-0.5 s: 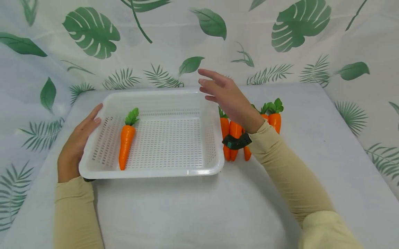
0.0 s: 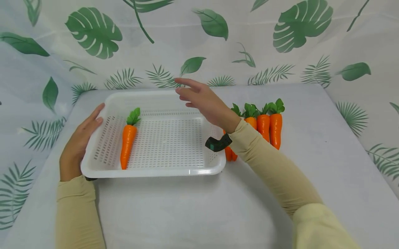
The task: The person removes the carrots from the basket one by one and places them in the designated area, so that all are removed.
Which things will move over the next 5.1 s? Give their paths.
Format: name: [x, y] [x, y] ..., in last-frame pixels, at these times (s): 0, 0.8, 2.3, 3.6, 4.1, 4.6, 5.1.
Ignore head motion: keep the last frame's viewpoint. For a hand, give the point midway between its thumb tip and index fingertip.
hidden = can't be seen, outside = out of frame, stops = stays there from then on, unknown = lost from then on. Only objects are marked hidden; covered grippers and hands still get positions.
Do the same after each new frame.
right hand: [183, 86] [155, 96] [135, 126] [128, 129] stops

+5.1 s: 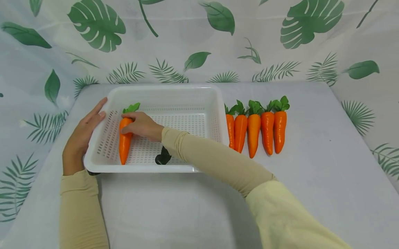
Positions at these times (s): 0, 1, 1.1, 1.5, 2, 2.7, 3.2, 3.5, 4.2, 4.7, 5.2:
orange toy carrot with green leaves: [126, 135] [126, 130] [127, 128] [138, 123] [156, 120] [190, 119] [222, 117] [241, 120] [283, 118] [302, 119] [298, 126]
right hand: [129, 124] [127, 117] [130, 115] [139, 108] [158, 105] [193, 100] [227, 97] [246, 98] [293, 100] [311, 103] [305, 114]

